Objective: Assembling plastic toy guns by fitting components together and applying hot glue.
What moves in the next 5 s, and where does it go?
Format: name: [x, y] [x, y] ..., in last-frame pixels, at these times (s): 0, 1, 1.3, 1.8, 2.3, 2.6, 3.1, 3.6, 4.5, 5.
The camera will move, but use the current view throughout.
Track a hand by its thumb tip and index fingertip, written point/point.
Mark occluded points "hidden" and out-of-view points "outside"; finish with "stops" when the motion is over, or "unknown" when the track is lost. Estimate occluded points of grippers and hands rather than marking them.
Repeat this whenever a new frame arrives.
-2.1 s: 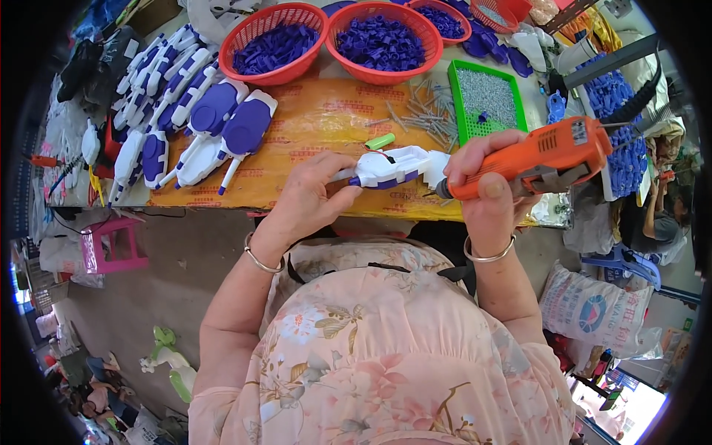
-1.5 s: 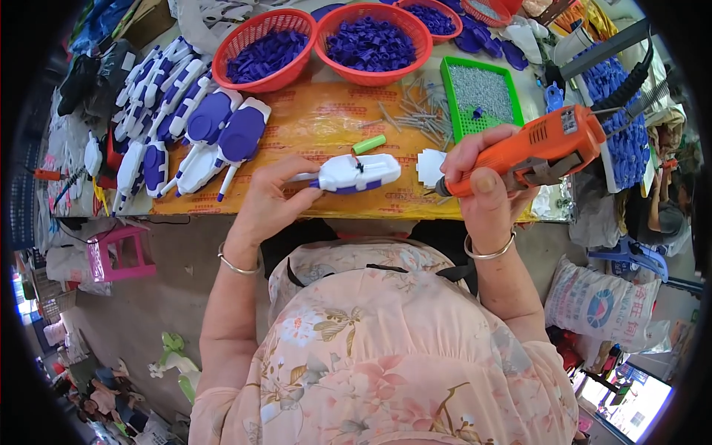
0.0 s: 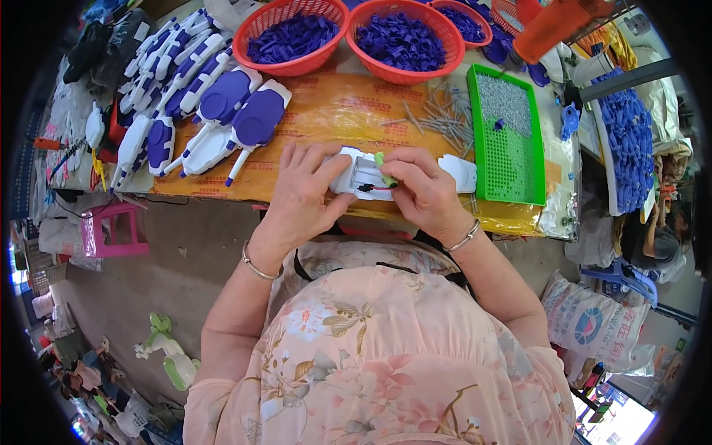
white plastic battery cover: [458, 174] [458, 174] [458, 174] [458, 174] [458, 174] [458, 174] [458, 174] [456, 174] [437, 160] [392, 176]
left hand: [345, 197]/[349, 161] [363, 174]/[370, 164] [363, 175]/[368, 167] [368, 169]/[375, 164] [375, 187]/[381, 181] [373, 189]/[380, 185] [370, 194]/[384, 179] [367, 204]/[389, 179] [339, 199]/[344, 155] [349, 201]/[358, 161]
right hand: [396, 188]/[387, 171] [393, 182]/[395, 171] [393, 189]/[396, 173] [398, 186]/[404, 174] [399, 187]/[405, 180] [414, 179]/[409, 172] [399, 201]/[396, 179] [461, 184]/[463, 158] [436, 177]/[438, 149] [396, 201]/[393, 159]

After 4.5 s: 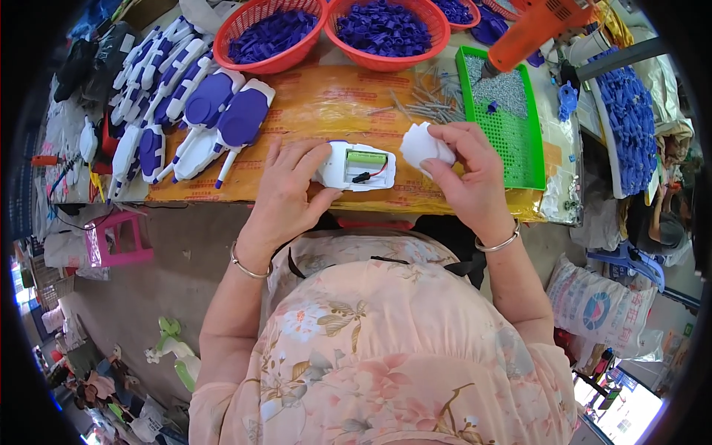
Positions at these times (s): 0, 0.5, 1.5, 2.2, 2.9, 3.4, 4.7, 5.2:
orange electric screwdriver: [534, 28] [534, 28] [534, 28] [534, 28] [534, 28] [554, 94] [535, 110] [549, 126]
white and purple toy walkie-talkie: [352, 167] [355, 169] [363, 171] [356, 185] [371, 176] [381, 174] [391, 177] [390, 178]
white plastic battery cover: [426, 148] [380, 168] [385, 173] [377, 192] [394, 179] [403, 178] [413, 180] [414, 180]
left hand: [330, 193]/[331, 148] [341, 195]/[346, 153] [361, 189]/[357, 144] [349, 201]/[353, 168] [372, 201]/[386, 171] [380, 197]/[394, 167] [395, 198]/[404, 171] [406, 184]/[406, 176]
right hand: [428, 166]/[427, 136] [388, 192]/[382, 149] [384, 195]/[395, 145] [380, 208]/[385, 185] [566, 107]/[595, 70] [541, 136]/[501, 73] [475, 112]/[491, 89] [530, 159]/[505, 103]

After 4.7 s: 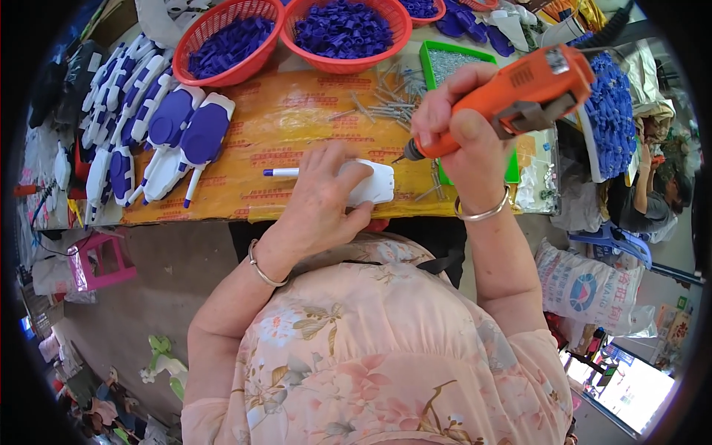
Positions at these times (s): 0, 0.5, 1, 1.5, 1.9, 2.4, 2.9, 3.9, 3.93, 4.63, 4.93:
orange electric screwdriver: [503, 102] [517, 121] [518, 132] [519, 137] [497, 123] [487, 126] [480, 125] outside stops
white and purple toy walkie-talkie: [356, 182] [355, 183] [355, 183] [355, 183] [356, 181] [357, 181] [354, 180] [317, 183] [322, 183] [308, 177] [308, 178]
white plastic battery cover: [378, 184] [380, 183] [380, 182] [379, 182] [378, 182] [380, 182] [377, 183] [333, 182] [341, 182] [339, 197] [333, 187]
left hand: [362, 203]/[369, 175] [372, 188]/[370, 181] [379, 196]/[370, 189] [380, 200]/[375, 186] [364, 202]/[368, 176] [366, 201]/[371, 178] [362, 202]/[366, 176] [311, 223]/[317, 155] [315, 224]/[321, 158] [293, 198]/[273, 140] [295, 204]/[279, 162]
right hand: [434, 112]/[452, 85] [492, 166]/[466, 101] [481, 180]/[468, 108] [470, 182]/[470, 117] [412, 151]/[443, 113] [404, 145]/[426, 131] [404, 169]/[423, 137] [342, 213]/[338, 159] [339, 210]/[335, 160] [335, 208]/[344, 173] [330, 207]/[336, 169]

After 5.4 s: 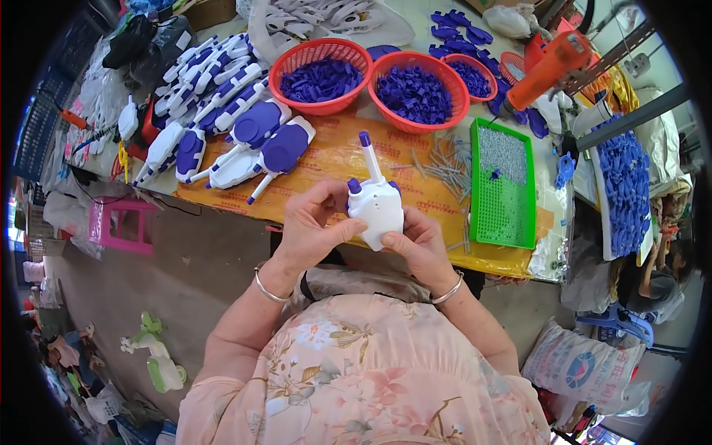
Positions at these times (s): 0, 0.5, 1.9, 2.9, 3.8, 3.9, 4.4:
white and purple toy walkie-talkie: [376, 210] [383, 210] [370, 221] [204, 195] [159, 129] [147, 130] [124, 107]
left hand: [364, 226]/[357, 194] [373, 227]/[368, 201] [379, 231]/[379, 201] [199, 187]/[201, 177] [138, 131]/[142, 140] [125, 137]/[130, 143] [108, 111]/[110, 121]
right hand: [383, 239]/[380, 211] [374, 248]/[383, 196] [397, 231]/[394, 214] [379, 235]/[375, 224] stops

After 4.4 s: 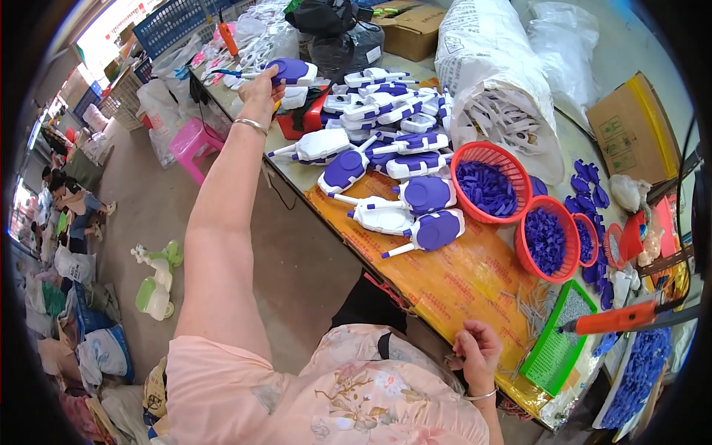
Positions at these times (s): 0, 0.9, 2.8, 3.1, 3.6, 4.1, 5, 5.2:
white and purple toy walkie-talkie: [437, 229] [437, 229] [468, 337] [478, 324] [472, 321] [473, 323] [482, 315] [482, 315]
white and purple toy walkie-talkie: [427, 194] [427, 194] [427, 194] [427, 194] [425, 197] [435, 218] [472, 340] [470, 335]
left hand: [279, 65]/[274, 73] [270, 69]/[265, 82] [434, 337]/[459, 318] [428, 284]/[441, 259] [403, 211]/[407, 173] [408, 231]/[416, 205] [434, 336]/[463, 318] [434, 336]/[460, 307]
right hand: [465, 333]/[465, 324] [467, 333]/[466, 325] [454, 360]/[483, 322] [460, 347]/[493, 318] [463, 340]/[493, 317] [466, 341]/[494, 319] [458, 358]/[492, 321] [457, 355]/[492, 321]

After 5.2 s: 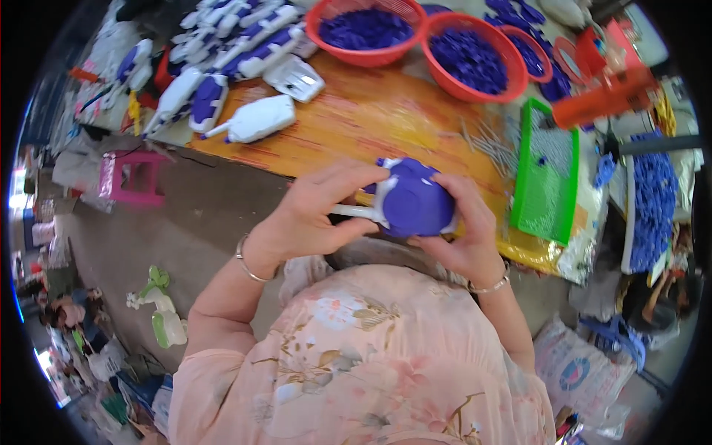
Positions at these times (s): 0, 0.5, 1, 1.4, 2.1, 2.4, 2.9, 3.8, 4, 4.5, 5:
white and purple toy walkie-talkie: [415, 205] [430, 138] [422, 134] stops
white and purple toy walkie-talkie: [261, 118] [264, 119] [347, 171] [407, 205] [425, 211] [435, 204] [438, 203] [406, 194] [405, 195] [406, 207] [402, 200]
left hand: [370, 222]/[379, 175] [253, 142]/[249, 104] [316, 187]/[326, 138] [354, 206]/[371, 151] [366, 211]/[370, 158] [378, 204]/[374, 143] [372, 202]/[364, 141] [367, 180]/[386, 155] [362, 198]/[381, 153] [367, 226]/[385, 178] [368, 223]/[383, 174]
right hand: [419, 233]/[439, 177] [427, 166]/[454, 126] [408, 210]/[432, 150] [408, 238]/[431, 179] [432, 238]/[452, 194] [479, 201]/[426, 203] [481, 200]/[433, 206] [410, 225]/[433, 188] [411, 235]/[436, 191] [417, 227]/[448, 196] [414, 225]/[441, 191]

